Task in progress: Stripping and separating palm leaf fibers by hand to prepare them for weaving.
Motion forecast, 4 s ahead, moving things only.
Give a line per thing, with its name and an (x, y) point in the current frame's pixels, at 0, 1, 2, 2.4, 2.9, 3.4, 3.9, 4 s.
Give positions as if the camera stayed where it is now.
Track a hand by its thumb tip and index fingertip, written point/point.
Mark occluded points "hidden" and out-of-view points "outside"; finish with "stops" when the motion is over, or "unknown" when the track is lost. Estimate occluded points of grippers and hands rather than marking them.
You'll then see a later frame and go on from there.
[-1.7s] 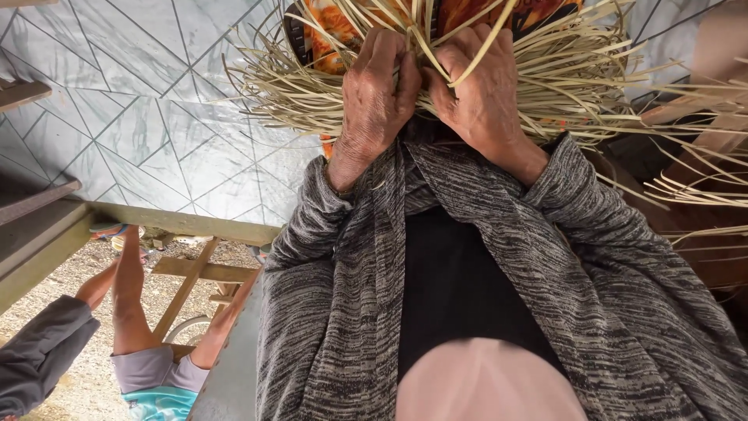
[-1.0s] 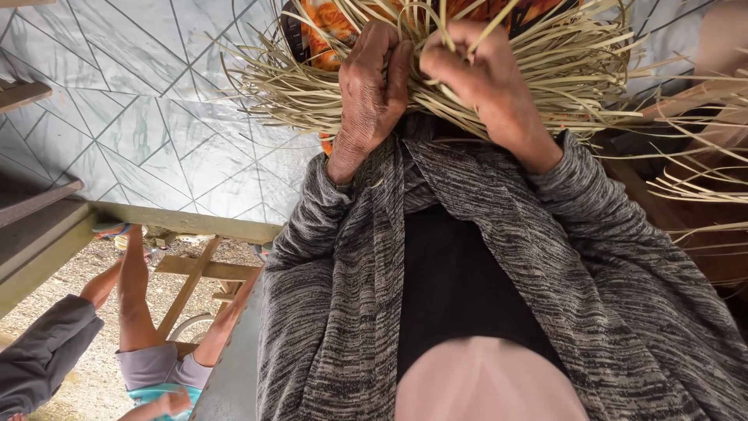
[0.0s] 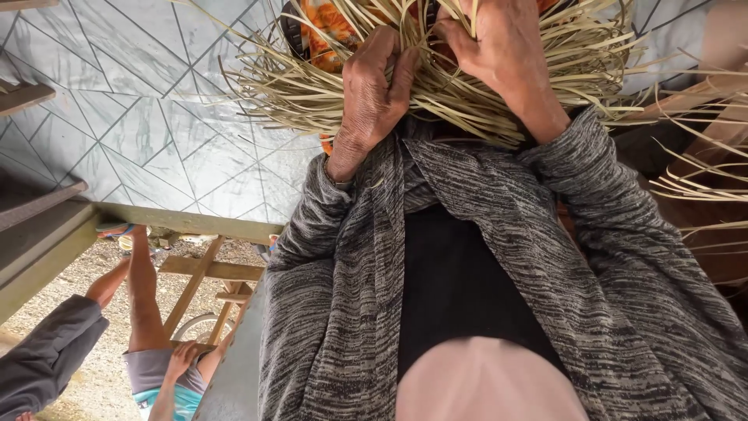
partly woven palm leaf strips: (416, 35) (412, 35) (417, 28) (414, 27) (420, 29) (423, 33) (428, 28) (433, 27)
left hand: (414, 47)/(393, 69) (404, 38)/(397, 58) (414, 43)/(405, 55) (410, 39)/(406, 61) (412, 36)/(399, 53) (424, 43)/(416, 48) (435, 26)/outside (430, 24)/(446, 16)
right hand: (443, 25)/(478, 30) (429, 72)/(433, 69) (437, 22)/(441, 20) (417, 39)/(429, 19) (427, 60)/(443, 61) (446, 52)/(446, 50) (446, 36)/(481, 29) (441, 38)/(466, 33)

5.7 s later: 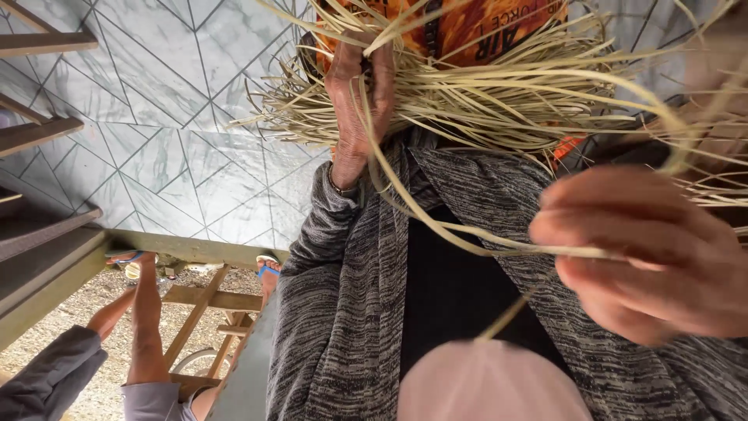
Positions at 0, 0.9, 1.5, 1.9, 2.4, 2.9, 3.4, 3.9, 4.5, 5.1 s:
partly woven palm leaf strips: (368, 53) (398, 48) (420, 20) (404, 26) (380, 63) (382, 65) (385, 66) (386, 69) (384, 61) (386, 56)
single palm leaf strip: hidden hidden hidden hidden hidden hidden hidden hidden (568, 121) (610, 53)
left hand: (358, 42)/(384, 64) (249, 7)/(253, 6) (252, 58)/(318, 61) (412, 57)/(375, 32) (371, 52)/(372, 35) (266, 3)/(273, 13) outside/(292, 10) unknown
right hand: (576, 253)/(598, 257) (409, 76)/(457, 85) (435, 49)/(440, 26) (430, 56)/(440, 29) (413, 79)/(416, 58) (403, 84)/(411, 65) (404, 87)/(408, 58) (421, 81)/(417, 69) (552, 132)/(562, 126) (623, 11)/(620, 26)

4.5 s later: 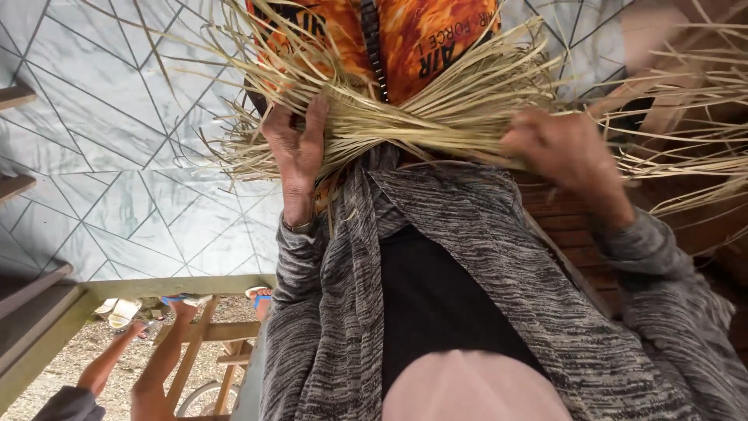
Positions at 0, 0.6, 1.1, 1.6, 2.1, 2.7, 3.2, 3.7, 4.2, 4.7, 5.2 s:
partly woven palm leaf strips: (327, 96) (327, 93) (310, 89) (309, 90) (296, 88) (300, 102) (296, 113) (296, 111) (304, 112) (314, 104) (301, 108)
single palm leaf strip: (514, 126) (544, 56) (452, 72) (346, 91) (325, 79) hidden hidden hidden hidden hidden hidden
left hand: (323, 93)/(315, 118) (330, 91)/(308, 129) (319, 98)/(278, 84) (341, 130)/(318, 94) (306, 102)/(280, 109) (301, 114)/(294, 129) (298, 126)/(292, 142) (301, 122)/(302, 127) (299, 120)/(305, 126) (295, 119)/(301, 129) (311, 114)/(314, 117)
right hand: (501, 139)/(511, 131) (547, 17)/(548, 30) unknown

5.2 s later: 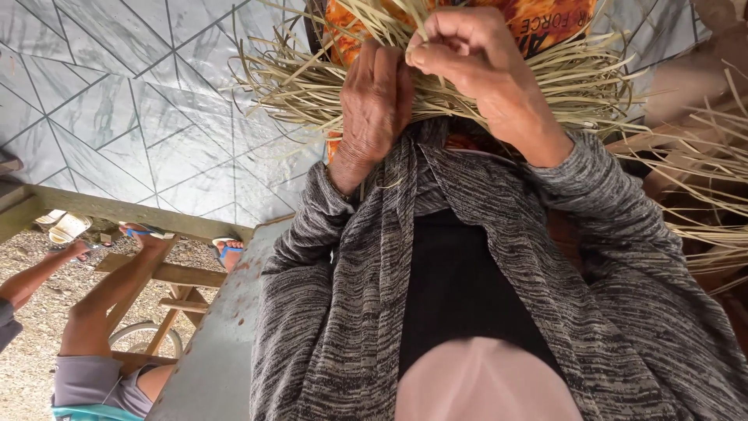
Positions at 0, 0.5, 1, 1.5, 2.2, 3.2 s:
partly woven palm leaf strips: (402, 49) (405, 36) (415, 39) (423, 38) (420, 32) (426, 33)
left hand: (398, 62)/(400, 66) (409, 55)/(408, 55) (410, 53)/(409, 62) (416, 47)/(406, 61) (419, 52)/(414, 63) (425, 44)/(412, 57)
right hand: (408, 52)/(423, 72) (422, 43)/(437, 37) (429, 71)/(435, 68) (441, 58)/(451, 52) (434, 40)/(452, 59) (447, 47)/(467, 54)

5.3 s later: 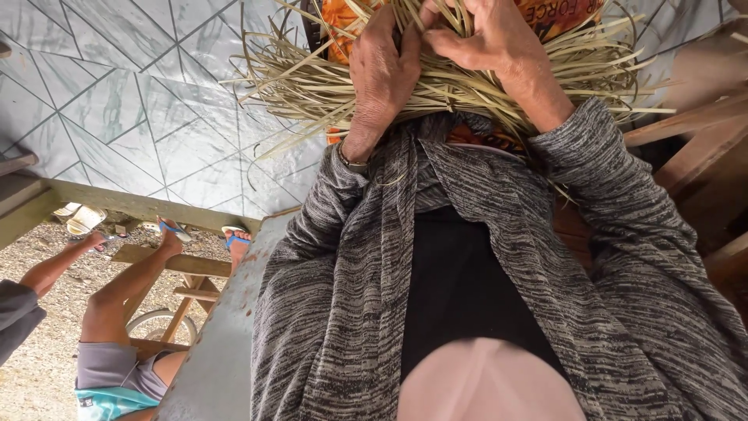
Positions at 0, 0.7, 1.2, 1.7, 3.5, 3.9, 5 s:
partly woven palm leaf strips: (414, 21) (422, 23) (422, 20) (425, 23) (433, 26) (434, 21) (429, 57)
left hand: (414, 25)/(402, 39) (421, 29)/(417, 17) (425, 28)/(416, 37) (423, 27)/(420, 25) (432, 19)/(425, 16) (427, 8)/(420, 37) unknown
right hand: (435, 31)/(437, 29) (440, 45)/(474, 42) (474, 28)/(438, 11) (436, 23)/outside unknown

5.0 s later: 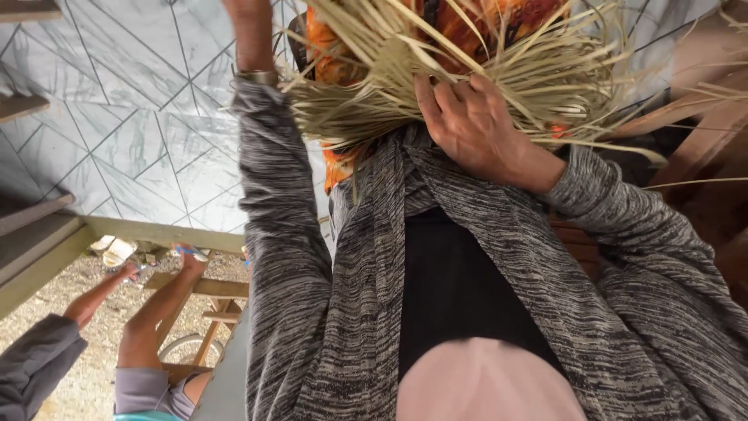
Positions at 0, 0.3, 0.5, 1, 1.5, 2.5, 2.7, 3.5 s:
partly woven palm leaf strips: (395, 64) (373, 61) (366, 56) (367, 52) (367, 50) (371, 44) stops
single palm leaf strip: hidden hidden hidden hidden (612, 35) hidden hidden (450, 23)
right hand: (437, 96)/(426, 75) (519, 135)/(504, 122) (550, 153)/(565, 146) (683, 14)/(680, 4) outside unknown

